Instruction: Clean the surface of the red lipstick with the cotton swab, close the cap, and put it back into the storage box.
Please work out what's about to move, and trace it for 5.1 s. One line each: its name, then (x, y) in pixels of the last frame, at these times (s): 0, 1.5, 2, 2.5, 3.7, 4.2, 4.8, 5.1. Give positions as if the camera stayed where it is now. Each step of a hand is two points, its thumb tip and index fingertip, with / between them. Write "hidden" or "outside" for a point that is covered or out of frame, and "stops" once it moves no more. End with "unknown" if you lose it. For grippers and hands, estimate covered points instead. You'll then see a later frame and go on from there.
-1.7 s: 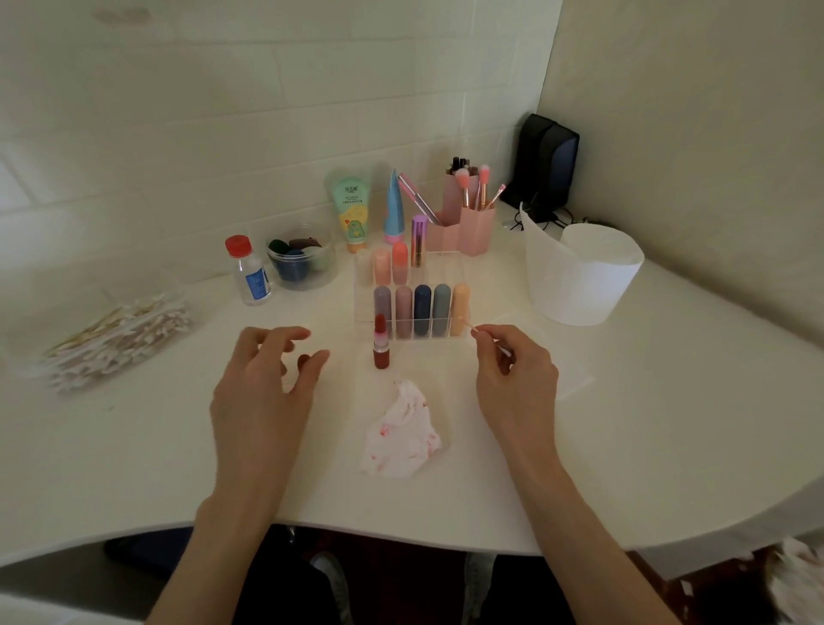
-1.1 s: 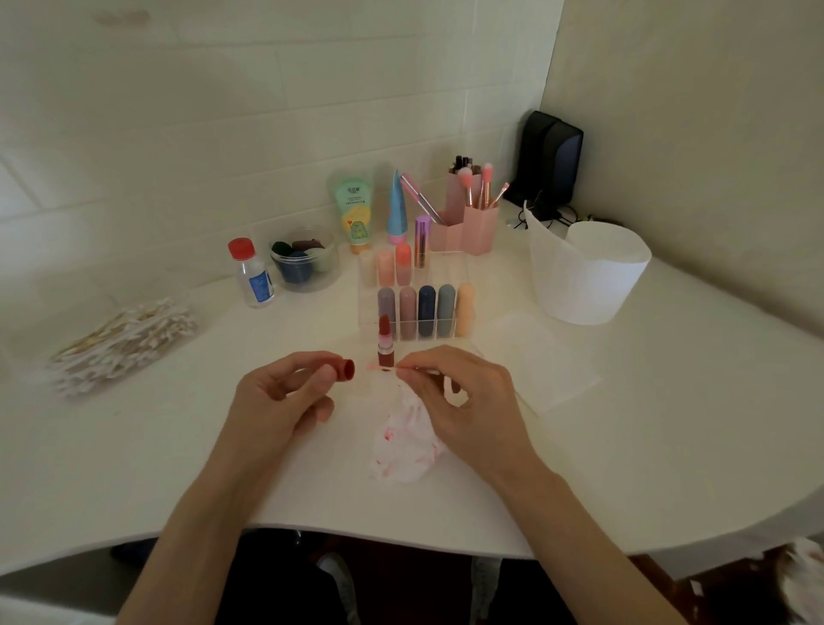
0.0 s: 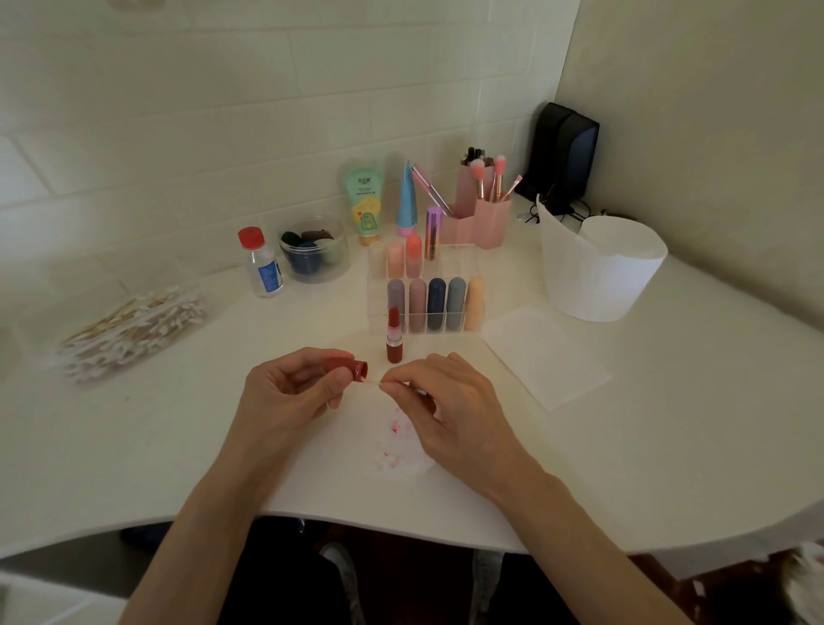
red lipstick: (394, 341) (394, 341) (394, 341) (394, 341) (372, 336) (368, 343) (360, 338) (362, 340)
red lipstick cap: (349, 369) (351, 372) (338, 356) (343, 350) (320, 346) (318, 351) (306, 347) (307, 349)
pink-tipped cotton swab: (379, 383) (383, 381) (458, 355) (528, 346) (524, 352) stops
left hand: (348, 373)/(355, 359) (351, 375)/(359, 360) (334, 356)/(344, 349) (337, 356)/(344, 347) (357, 328)/(369, 314) (358, 334)/(367, 332) (346, 326)/(352, 320) (347, 327)/(353, 321)
right hand: (392, 380)/(393, 381) (400, 376)/(396, 384) (443, 347)/(442, 349) (536, 344)/(538, 340) (374, 358)/(367, 347) (362, 367)/(371, 358) (364, 356)/(360, 336) (363, 356)/(367, 343)

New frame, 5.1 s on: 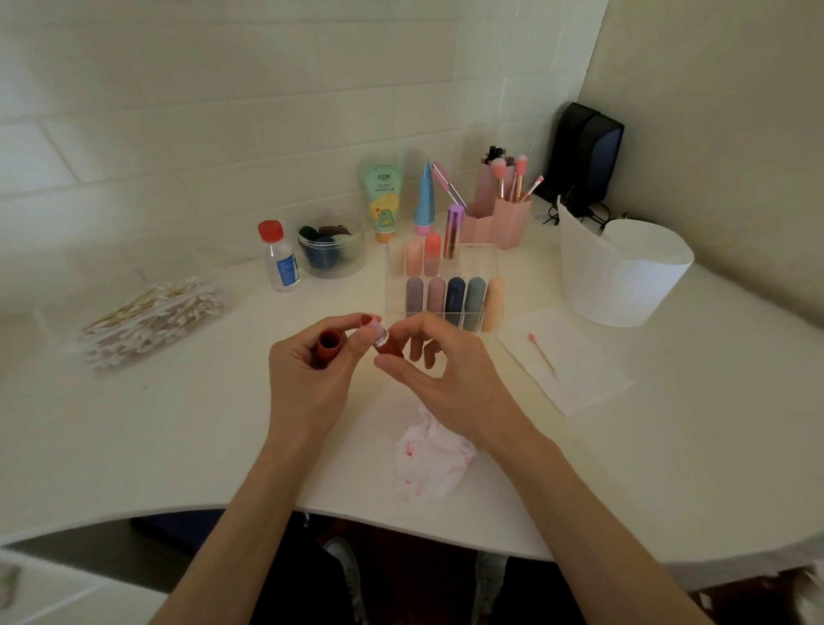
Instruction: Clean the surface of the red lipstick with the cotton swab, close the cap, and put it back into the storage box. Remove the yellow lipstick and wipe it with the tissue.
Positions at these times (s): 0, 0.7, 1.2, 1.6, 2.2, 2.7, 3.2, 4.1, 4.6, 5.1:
red lipstick: (381, 338) (383, 337) (410, 310) (400, 330) (394, 313) (399, 294) (401, 299) (396, 305) stops
red lipstick cap: (327, 344) (328, 344) (368, 323) (368, 327) (369, 298) (393, 272) (398, 280) (394, 291) stops
yellow lipstick in white tube: (395, 260) (395, 260) (395, 260) (395, 260) (395, 260) (395, 260) (395, 260) (395, 260) (397, 240) (412, 317)
translucent lipstick cap: hidden hidden hidden hidden hidden hidden hidden (394, 247) (390, 223) (397, 299)
left hand: (367, 324)/(374, 318) (370, 324)/(374, 317) (364, 326)/(369, 311) (370, 326)/(373, 319) (374, 299)/(365, 273) (396, 271)/(393, 255) (406, 278)/(403, 269) (402, 247)/(395, 218) (397, 226)/(394, 204) (404, 303)/(405, 281)
right hand: (382, 354)/(386, 340) (377, 354)/(389, 340) (418, 321)/(417, 309) (400, 341)/(402, 317) (403, 331)/(411, 316) (446, 320)/(438, 314) (449, 318)/(439, 314) (449, 319)/(440, 312) (448, 316)/(442, 313) (403, 326)/(410, 318)

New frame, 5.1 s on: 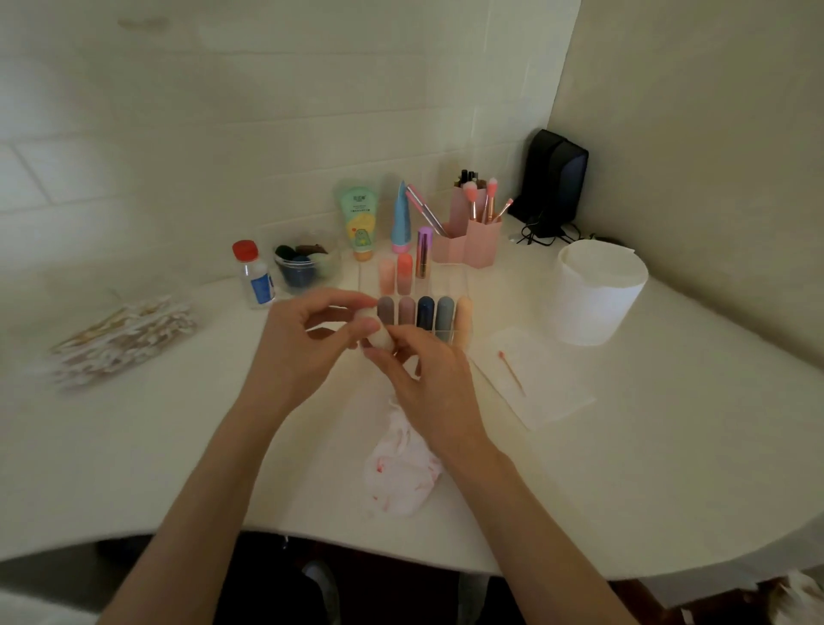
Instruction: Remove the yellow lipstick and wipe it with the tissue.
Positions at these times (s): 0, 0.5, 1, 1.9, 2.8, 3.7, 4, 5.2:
yellow lipstick in white tube: (379, 336) (390, 329) (385, 327) (353, 341) (354, 336) (340, 335) (350, 334) (374, 338)
translucent lipstick cap: (364, 318) (307, 344) hidden hidden hidden hidden hidden hidden
crumpled stained tissue: (404, 465) (404, 465) (404, 465) (404, 465) (404, 465) (392, 440) (388, 417) (400, 386)
left hand: (370, 322)/(371, 301) (315, 339)/(317, 326) (327, 366)/(320, 332) (338, 337)/(346, 322) (364, 355)/(378, 329) (359, 351)/(372, 341) (364, 358)/(375, 341) (375, 375)/(376, 365)
right hand: (370, 345)/(379, 336) (386, 346)/(393, 329) (381, 345)/(399, 329) (355, 354)/(358, 339) (384, 325)/(353, 363) (399, 438)/(389, 405) (411, 413)/(391, 368) (398, 342)/(414, 310)

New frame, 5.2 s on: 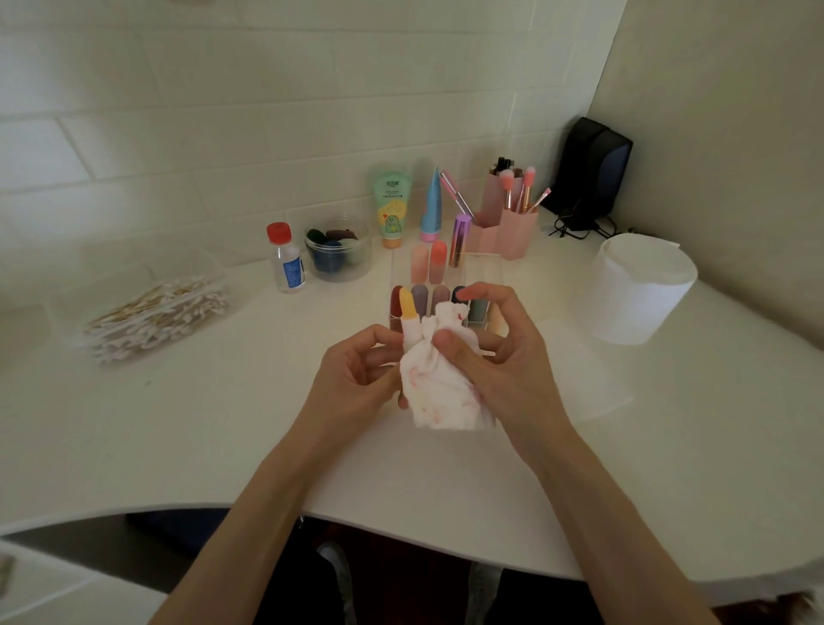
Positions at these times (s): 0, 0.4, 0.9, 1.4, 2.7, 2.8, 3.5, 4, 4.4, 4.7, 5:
yellow lipstick in white tube: (411, 326) (415, 323) (419, 329) (422, 332) (422, 336) (424, 334) (434, 327) (438, 331) (435, 334) (428, 337) (437, 333)
crumpled stained tissue: (439, 376) (438, 376) (463, 384) (470, 377) (439, 397) (441, 400) (433, 392) (436, 397) (438, 401) (436, 404) (448, 397)
left hand: (411, 363)/(412, 353) (409, 354)/(420, 343) (407, 353)/(422, 351) (409, 354)/(427, 360) (414, 376)/(415, 366) (418, 374)/(418, 366) (402, 350)/(428, 359) (406, 355)/(433, 370) (408, 361)/(427, 362) (412, 374)/(421, 364) (404, 357)/(436, 381)
right hand: (437, 331)/(454, 300) (433, 346)/(431, 316) (448, 355)/(447, 318) (459, 337)/(444, 336) (419, 352)/(409, 343) (421, 349)/(411, 344) (431, 342)/(416, 338) (433, 348)/(418, 342) (429, 352)/(416, 344) (421, 355)/(413, 343) (428, 348)/(418, 340)

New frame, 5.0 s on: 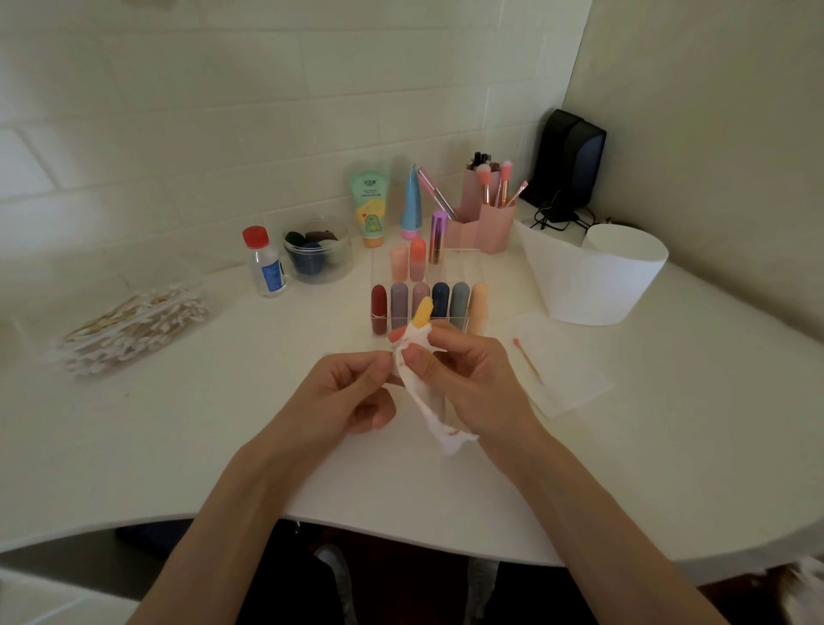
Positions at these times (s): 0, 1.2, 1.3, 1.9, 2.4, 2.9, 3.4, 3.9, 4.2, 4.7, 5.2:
yellow lipstick in white tube: (416, 330) (411, 334) (406, 334) (413, 332) (415, 332) (400, 349) (415, 336) (412, 337) (408, 331) stops
translucent lipstick cap: hidden hidden hidden hidden hidden hidden hidden (326, 363) (327, 355) (329, 341) (349, 361)
crumpled stained tissue: (426, 393) (419, 396) (417, 400) (414, 392) (417, 392) (442, 362) (461, 356) (453, 351) (442, 353) (394, 389) (368, 421)
left hand: (384, 355)/(417, 378) (394, 366)/(401, 364) (394, 373)/(392, 368) (385, 359)/(404, 366) (387, 362)/(409, 354) (404, 368)/(404, 344) (420, 345)/(412, 335) (414, 353)/(405, 343) (358, 351)/(357, 331) (320, 340)/(330, 341) (338, 360)/(354, 355)
right hand: (407, 345)/(396, 338) (402, 348)/(395, 342) (402, 350)/(391, 344) (409, 349)/(395, 344) (410, 348)/(398, 340) (447, 320)/(443, 322) (491, 311)/(487, 306) (487, 308)/(492, 296) (469, 306)/(454, 300) (406, 355)/(405, 333) (381, 368)/(377, 353)

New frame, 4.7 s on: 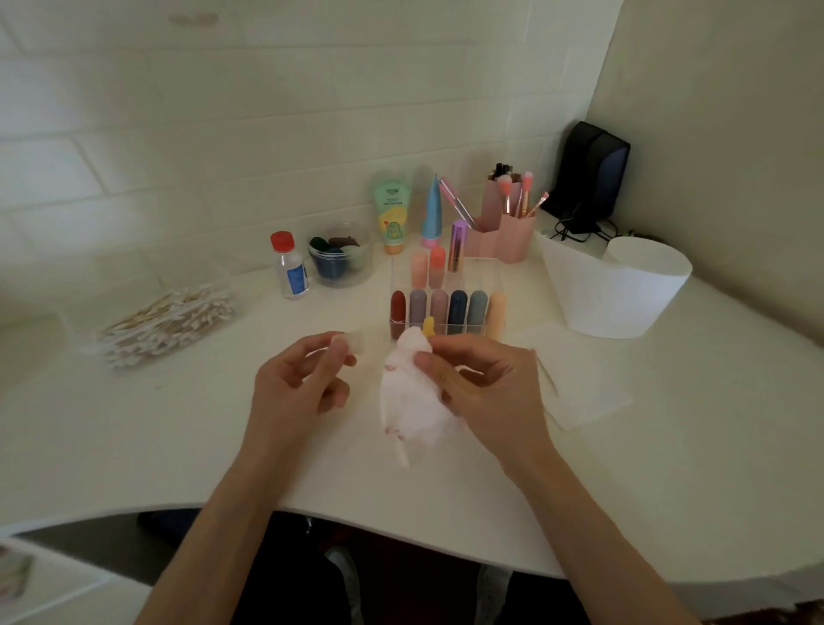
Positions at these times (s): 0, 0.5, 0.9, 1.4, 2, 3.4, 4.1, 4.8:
translucent lipstick cap: (349, 344) (368, 363) (371, 370) (370, 369) (377, 368) (382, 369) (384, 365) (335, 339)
crumpled stained tissue: (411, 393) (385, 423) (381, 427) (376, 429) (384, 432) (385, 438) (389, 438) (399, 446)
left hand: (341, 342)/(350, 344) (357, 363)/(373, 358) (361, 372)/(377, 366) (357, 352)/(380, 351) (361, 368)/(383, 363) (362, 362)/(381, 372) (365, 366)/(384, 355) (332, 346)/(334, 329)
right hand: (424, 360)/(423, 338) (399, 371)/(395, 357) (391, 381)/(387, 370) (387, 387)/(384, 377) (389, 384)/(388, 371) (389, 386)/(389, 373) (392, 384)/(392, 369) (393, 390)/(397, 363)

